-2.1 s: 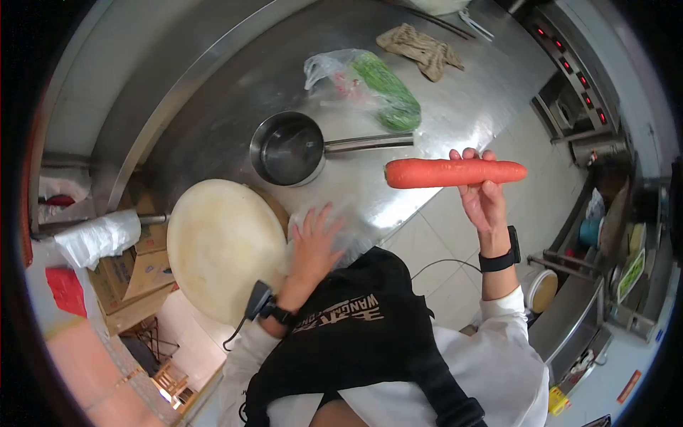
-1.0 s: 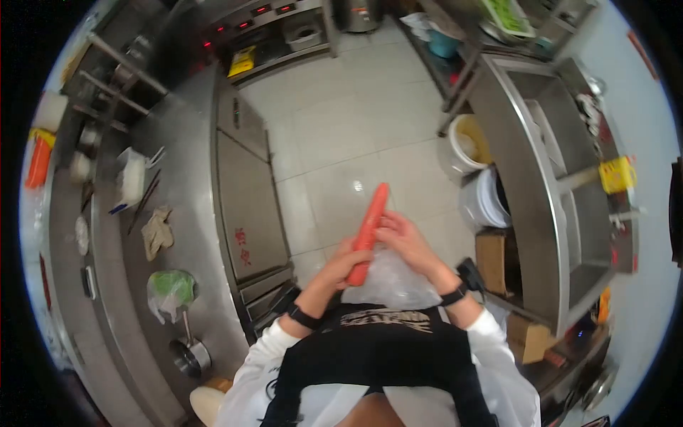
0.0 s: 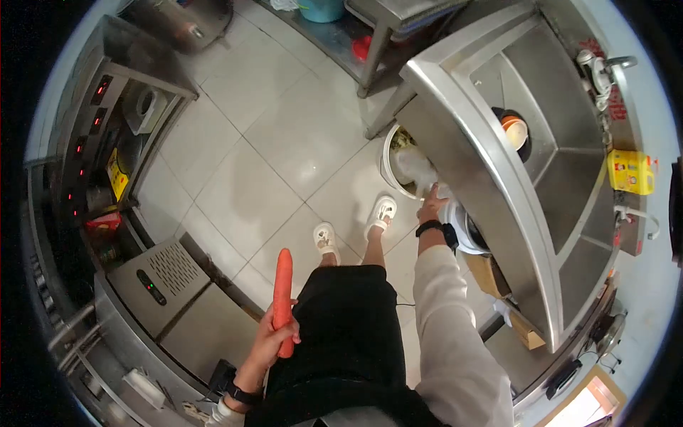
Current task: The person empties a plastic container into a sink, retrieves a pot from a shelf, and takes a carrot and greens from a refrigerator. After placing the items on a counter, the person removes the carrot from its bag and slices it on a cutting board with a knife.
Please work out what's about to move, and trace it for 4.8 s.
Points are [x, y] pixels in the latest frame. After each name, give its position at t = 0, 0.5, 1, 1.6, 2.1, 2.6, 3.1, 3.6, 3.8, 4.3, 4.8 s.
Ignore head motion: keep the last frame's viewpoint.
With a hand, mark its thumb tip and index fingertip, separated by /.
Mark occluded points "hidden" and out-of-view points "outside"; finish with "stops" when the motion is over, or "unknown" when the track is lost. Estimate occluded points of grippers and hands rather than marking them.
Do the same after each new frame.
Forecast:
large carrot: [283, 302] [421, 232] [590, 179] [540, 363] outside outside outside outside outside outside outside
left hand: [298, 326]/[294, 301] [431, 257]/[425, 254] [595, 188]/[583, 193] [537, 363]/[531, 351] outside outside outside outside outside outside outside
right hand: [435, 184]/[443, 196] [414, 216]/[408, 210] [584, 198]/[577, 187] [545, 382]/[547, 371] outside outside outside outside outside outside [144, 423]/[138, 424]

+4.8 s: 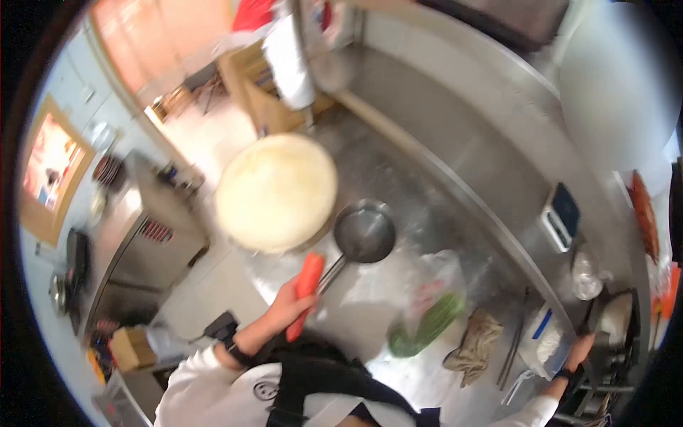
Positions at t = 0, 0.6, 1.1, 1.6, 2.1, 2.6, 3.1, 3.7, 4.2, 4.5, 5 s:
large carrot: [303, 297] [254, 235] [208, 198] [225, 203] [228, 200] [227, 201] [228, 201] [234, 198] [237, 201] stops
cleaver: [588, 320] [420, 350] [205, 175] [201, 166] [227, 169] [232, 169] [241, 198] [242, 187] [239, 182] [226, 167] [232, 159]
carrot stem end: hidden hidden hidden hidden hidden [262, 203] [308, 220] hidden hidden hidden hidden
left hand: [317, 298]/[316, 286] [259, 248]/[259, 225] [201, 202]/[217, 193] [234, 211]/[239, 200] [237, 207]/[240, 196] [238, 210]/[241, 196] [234, 213]/[242, 199] [239, 213]/[250, 200] [241, 219]/[253, 207] [237, 221]/[246, 215] [242, 226]/[253, 220]
right hand: [578, 338]/[590, 330] [424, 392]/[443, 390] [240, 280]/[245, 277] [231, 263]/[237, 237] [238, 258]/[247, 233] [241, 232]/[252, 219] [266, 287]/[265, 287] [270, 275]/[270, 277] [265, 278]/[266, 278] [252, 259]/[264, 247] [253, 258]/[264, 240]

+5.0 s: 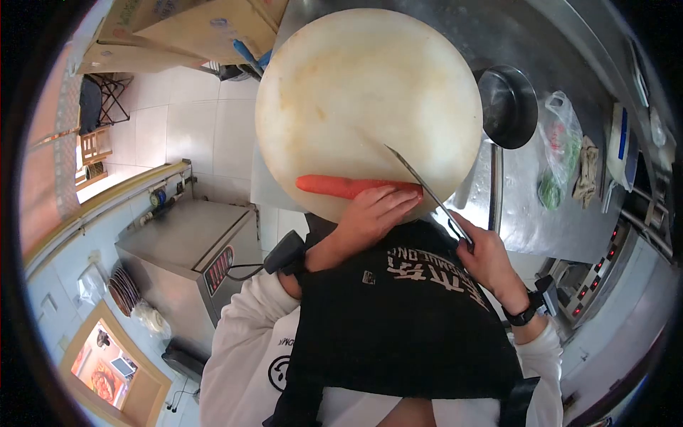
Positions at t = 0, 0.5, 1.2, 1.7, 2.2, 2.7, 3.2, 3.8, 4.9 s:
cleaver: [424, 187] [401, 197] [387, 190] [395, 189] [396, 189] [397, 191] [400, 193] [401, 209] [402, 208]
small carrot wedge: hidden hidden [439, 186] [464, 153] stops
left hand: [396, 215]/[415, 198] [402, 215]/[411, 197] [395, 224]/[408, 210] [396, 230]/[410, 209] [394, 222]/[409, 211] [394, 222]/[406, 211] [393, 224]/[406, 213] [401, 221]/[408, 202] [394, 232]/[402, 218]
right hand: [463, 248]/[453, 212] [468, 241]/[451, 199] [461, 227]/[437, 186] [463, 233]/[443, 192] [464, 227]/[442, 190] [466, 233]/[444, 196] [466, 234]/[448, 201] [473, 253]/[453, 212] [469, 255]/[451, 211]

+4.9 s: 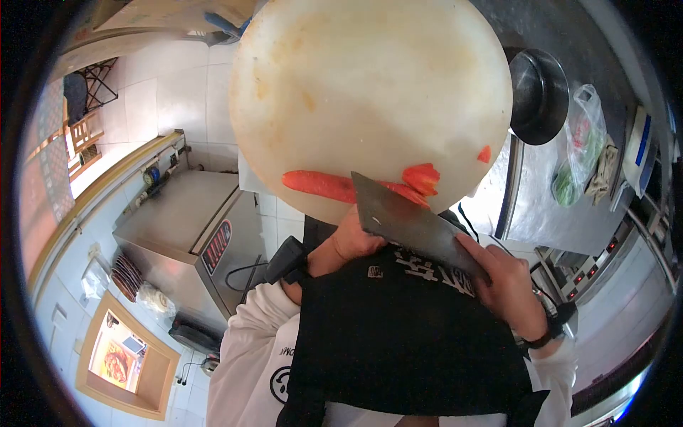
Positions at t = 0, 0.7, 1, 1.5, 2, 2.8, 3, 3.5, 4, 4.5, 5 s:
cleaver: [407, 219] [409, 220] [397, 197] [414, 223] [402, 205] [406, 226] [409, 222] [404, 226] [395, 205] stops
left hand: [396, 234]/[405, 220] [402, 231]/[414, 212] [397, 229]/[413, 217] [385, 237]/[392, 219] [390, 230]/[398, 211] [383, 233]/[391, 216] [381, 229]/[387, 208] [381, 234]/[391, 223] [383, 233]/[392, 219] [386, 224]/[397, 216] [385, 233]/[391, 216]
right hand: [475, 277]/[462, 233] [480, 279]/[465, 241] [465, 252]/[449, 215] [479, 289]/[469, 240] [464, 262]/[454, 221] [470, 285]/[462, 242] [468, 285]/[461, 240] [468, 283]/[459, 242] [459, 262]/[449, 221] [454, 254]/[445, 216] [459, 264]/[447, 224]

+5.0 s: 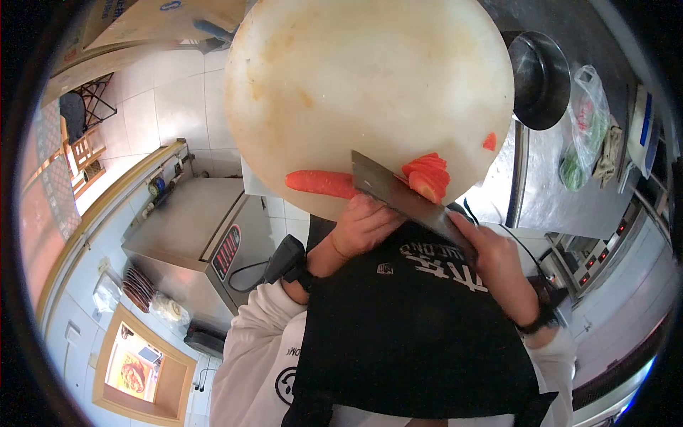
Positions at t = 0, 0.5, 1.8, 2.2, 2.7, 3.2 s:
large carrot: [355, 187] [355, 187] [369, 13] stops
cleaver: [402, 196] [406, 209] [512, 202] [503, 198] [490, 200] [443, 187]
pile of carrot slices: [427, 177] [427, 177] [431, 179] [423, 178] [401, 180] [370, 186]
left hand: [394, 228]/[399, 211] [386, 227]/[396, 216] [422, 207]/[447, 184] [419, 211]/[431, 197] [392, 206]/[401, 195] [367, 207]/[372, 179]
right hand: [471, 256]/[457, 216] [477, 269]/[460, 224] [503, 260]/[502, 249] [499, 258]/[501, 244] [500, 259]/[501, 242] [482, 250]/[480, 230]

